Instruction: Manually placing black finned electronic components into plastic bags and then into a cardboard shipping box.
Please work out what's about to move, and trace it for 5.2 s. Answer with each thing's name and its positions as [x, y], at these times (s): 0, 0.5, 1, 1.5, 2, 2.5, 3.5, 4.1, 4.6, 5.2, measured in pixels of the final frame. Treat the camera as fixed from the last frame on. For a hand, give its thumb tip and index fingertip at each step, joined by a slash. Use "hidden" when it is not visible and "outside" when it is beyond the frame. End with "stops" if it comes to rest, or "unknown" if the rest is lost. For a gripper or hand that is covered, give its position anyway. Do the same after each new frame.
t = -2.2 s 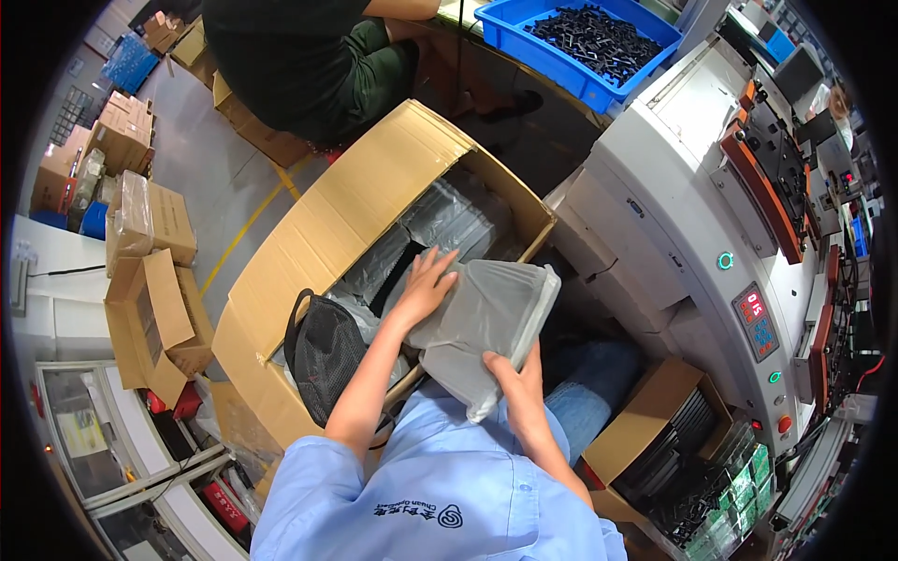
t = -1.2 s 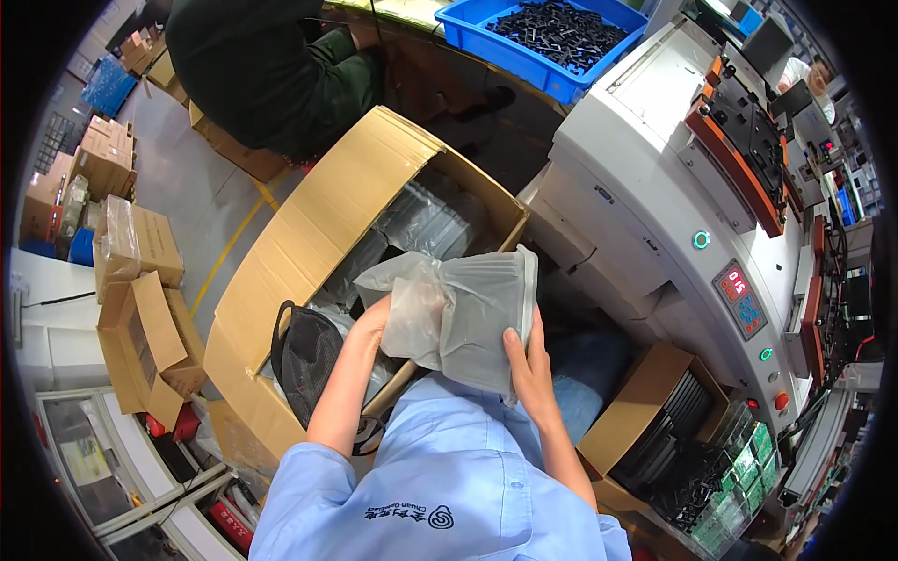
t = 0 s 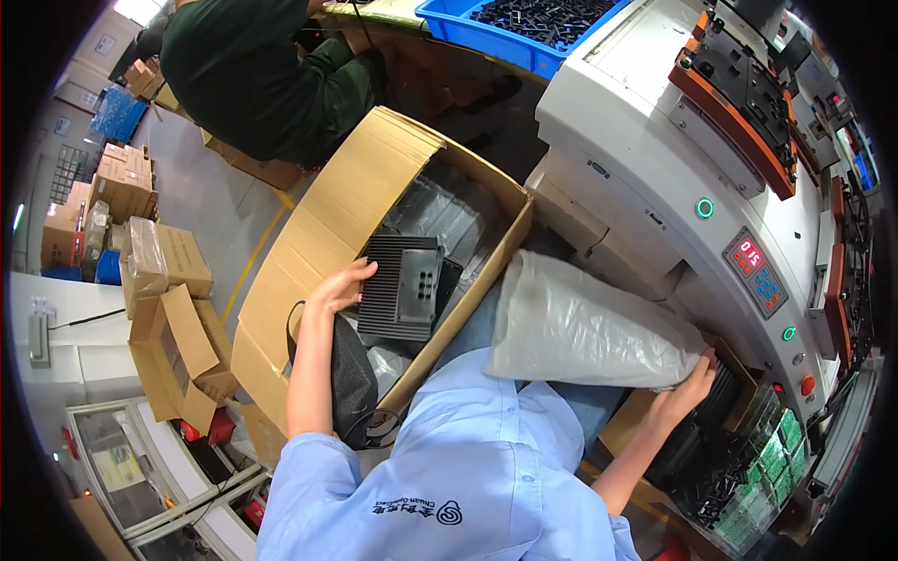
translucent plastic bag: [589, 331] [596, 352] [575, 361] [564, 360] [560, 361] [557, 362] hidden [547, 361] [533, 362] [533, 362]
translucent plastic bag: hidden hidden [467, 214] [473, 218] [469, 215] [469, 218] [483, 236] [466, 216] [429, 243] [445, 318]
black finned component: [401, 288] [402, 279] [382, 269] [382, 269] [382, 269] [382, 269] [382, 269] [382, 269] hidden hidden
black finned component: hidden hidden hidden hidden hidden hidden hidden [460, 219] [414, 249] [423, 316]
left hand: [374, 264]/[367, 259] [389, 266]/[385, 244] [469, 241]/[448, 210] [467, 240]/[449, 209] [466, 241]/[444, 207] [466, 242]/[442, 210] [468, 273]/[459, 221] [445, 248]/[424, 212] [389, 271]/[409, 252] [424, 284]/[452, 276]
right hand: [706, 353]/[705, 344] [682, 354]/[691, 339] [663, 363]/[670, 346] [641, 341]/[639, 335] [636, 340]/[633, 335] [623, 345]/[620, 339] unknown

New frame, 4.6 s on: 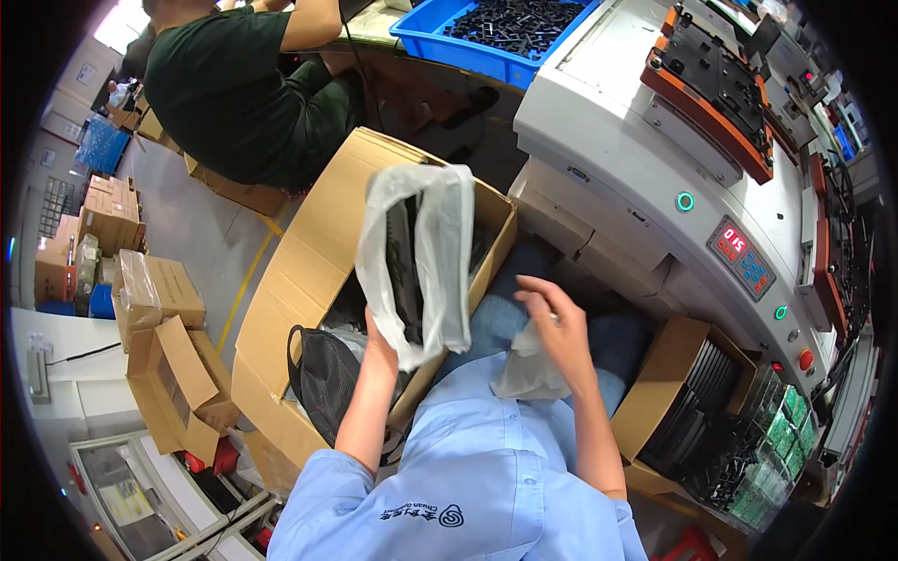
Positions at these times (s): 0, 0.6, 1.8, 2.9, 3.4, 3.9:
translucent plastic bag: [418, 259] [440, 332] [507, 338] [574, 326] [571, 321] [559, 323]
black finned component: [404, 266] [418, 332] [489, 340] [392, 291] [381, 287] [372, 305]
black finned component: hidden hidden [526, 338] [584, 340] [583, 334] [571, 334]
left hand: [381, 289]/[399, 269] [416, 300]/[443, 290] [415, 297]/[438, 291] [394, 189]/[389, 175] [398, 173]/[393, 158] [411, 191]/[408, 179]
right hand: [534, 297]/[528, 282] [479, 340]/[489, 297] [593, 350]/[581, 316] [631, 336]/[610, 312] [632, 336]/[613, 316] [624, 340]/[611, 327]

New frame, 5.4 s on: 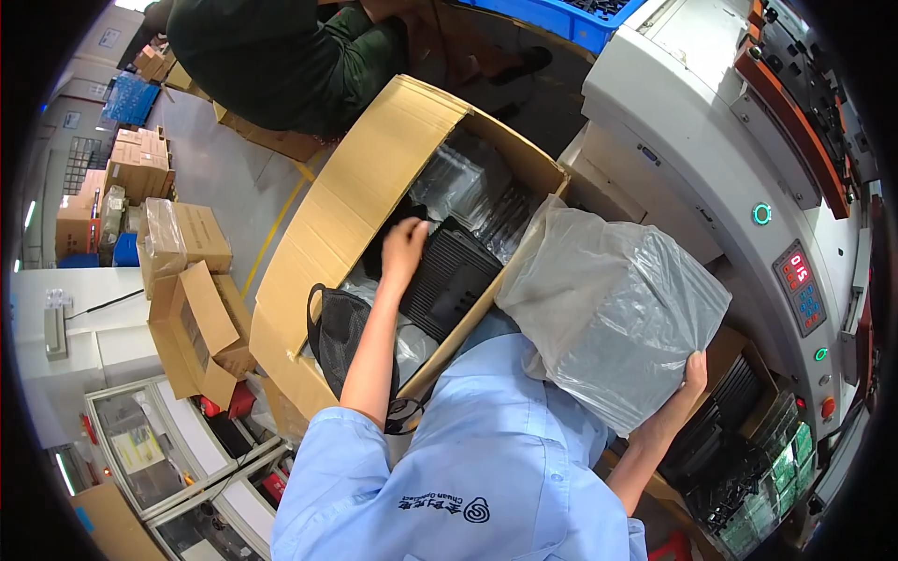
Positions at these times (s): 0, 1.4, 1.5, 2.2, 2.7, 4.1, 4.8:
black finned component: [449, 278] [395, 248] [404, 257] [428, 266] [425, 267] [445, 282] [442, 276]
left hand: [428, 226]/[418, 221] [376, 241]/[359, 191] [382, 247]/[372, 197] [414, 238]/[416, 226] [419, 229]/[423, 238] [440, 278]/[426, 254] [432, 244]/[419, 228]
right hand: [699, 355]/[684, 327] [696, 357]/[681, 329] [697, 357]/[681, 330] [668, 347]/[659, 326] [667, 348]/[656, 328] [705, 365]/[690, 338] [705, 364]/[690, 336]

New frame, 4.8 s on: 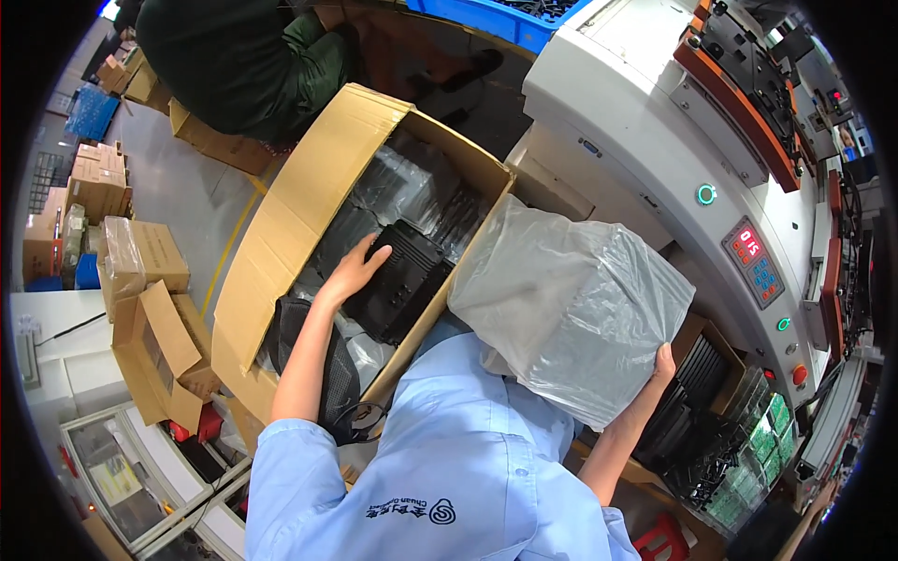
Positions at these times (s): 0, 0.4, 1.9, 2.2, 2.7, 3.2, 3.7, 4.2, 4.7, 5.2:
translucent plastic bag: [572, 309] [573, 307] [573, 315] [566, 314] [567, 338] [544, 340] [543, 315] [506, 273] [601, 308] [632, 347]
black finned component: [397, 280] [385, 273] [374, 256] stops
black finned component: [606, 325] [605, 325] [607, 335] [605, 339] [603, 353] [580, 351] [575, 317] [524, 286] [412, 270] [403, 289]
left hand: [386, 250]/[373, 234] [371, 237]/[364, 232] [481, 240]/[487, 240] [434, 222]/[435, 227] [488, 329]/[503, 321] [536, 341]/[542, 321] [553, 332]/[556, 283] [435, 289]/[423, 244] [359, 264]/[352, 240] [373, 286]/[359, 266]
right hand: [665, 348]/[648, 323] [668, 349]/[647, 323] [674, 362]/[654, 332] [679, 365]/[663, 335] [675, 372]/[660, 342] [628, 357]/[624, 339] [655, 340]/[648, 348] [612, 330]/[613, 315] [713, 376]/[711, 362] [719, 386]/[715, 380]

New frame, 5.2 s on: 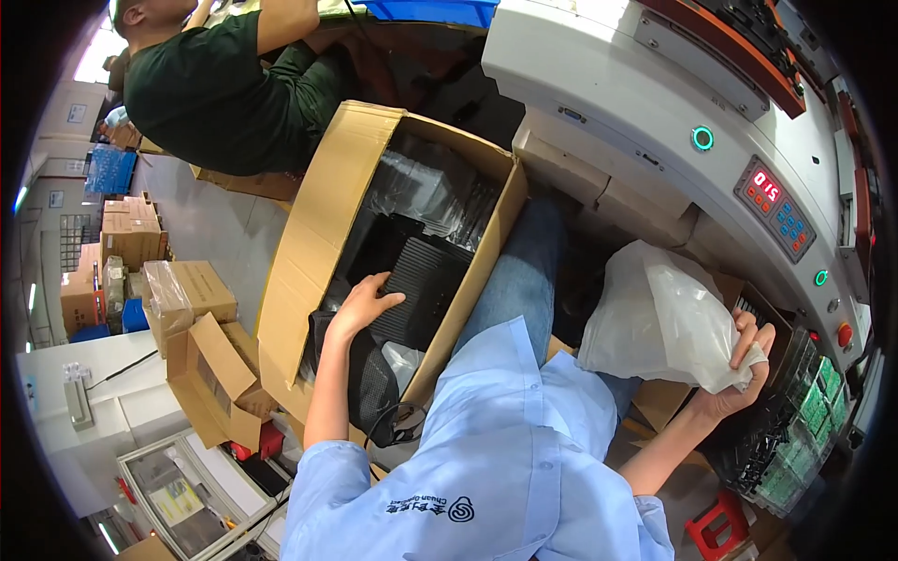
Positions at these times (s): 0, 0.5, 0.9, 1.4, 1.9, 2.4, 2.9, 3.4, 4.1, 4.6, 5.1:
translucent plastic bag: [662, 320] [644, 317] [641, 315] [632, 311] [630, 316] [580, 300] [611, 288] [611, 288] hidden hidden hidden
translucent plastic bag: [428, 189] [428, 189] [428, 189] [447, 179] [420, 176] [402, 191] [520, 272] [556, 287] [595, 332] [698, 324] [670, 314]
black finned component: hidden hidden hidden hidden [416, 179] [393, 190] [486, 255] [522, 262] [566, 315] [439, 278] [385, 264]
black finned component: hidden hidden hidden hidden hidden hidden [541, 272] [587, 282] [631, 333] [713, 323] [692, 318]
left hand: [400, 291]/[386, 273] [416, 212]/[416, 220] [427, 203]/[418, 201] [452, 203]/[425, 177] [414, 188]/[391, 161] [353, 200]/[394, 176] [452, 233]/[503, 239] [478, 235]/[526, 231] [472, 250]/[523, 249] [418, 236]/[451, 239] [361, 232]/[360, 230]
right hand: [758, 354]/[755, 348] [733, 334]/[729, 323] [726, 323]/[721, 314] [716, 320]/[708, 312] [696, 323]/[685, 312] [581, 268]/[578, 264] [559, 296]/[559, 268] [615, 310]/[629, 285] [712, 386]/[698, 331] [760, 416]/[750, 363] [765, 375]/[745, 344]

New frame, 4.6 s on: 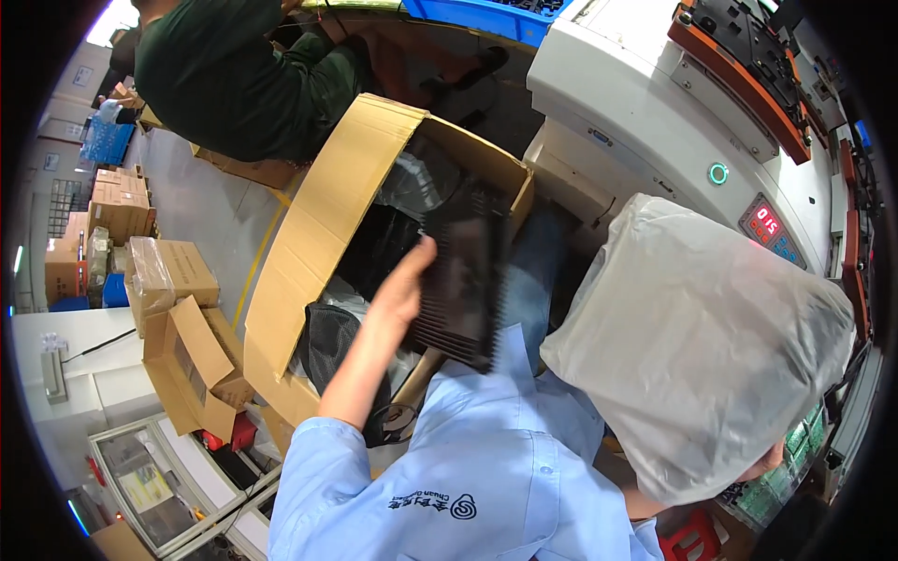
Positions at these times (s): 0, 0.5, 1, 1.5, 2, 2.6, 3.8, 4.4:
translucent plastic bag: [695, 344] [668, 334] [666, 339] [652, 329] [646, 337] [625, 322] [613, 323] [566, 335]
black finned component: [457, 278] [393, 259] [347, 248] [368, 247] stops
black finned component: [709, 344] [687, 339] [682, 343] [669, 334] [663, 344] [643, 327] [648, 342] [603, 338]
left hand: [431, 234]/[463, 242] [368, 224]/[365, 223] [322, 216]/[317, 207] [358, 241]/[355, 219] [334, 202]/[318, 195] [346, 222]/[344, 203] [494, 266]/[515, 260] [546, 319]/[558, 301]
right hand: [748, 430]/[740, 383] [752, 395]/[735, 367] [746, 392]/[729, 359] [739, 383]/[722, 354] [735, 394]/[719, 362] [724, 375]/[705, 346] [725, 397]/[713, 357] [678, 361]/[676, 341]

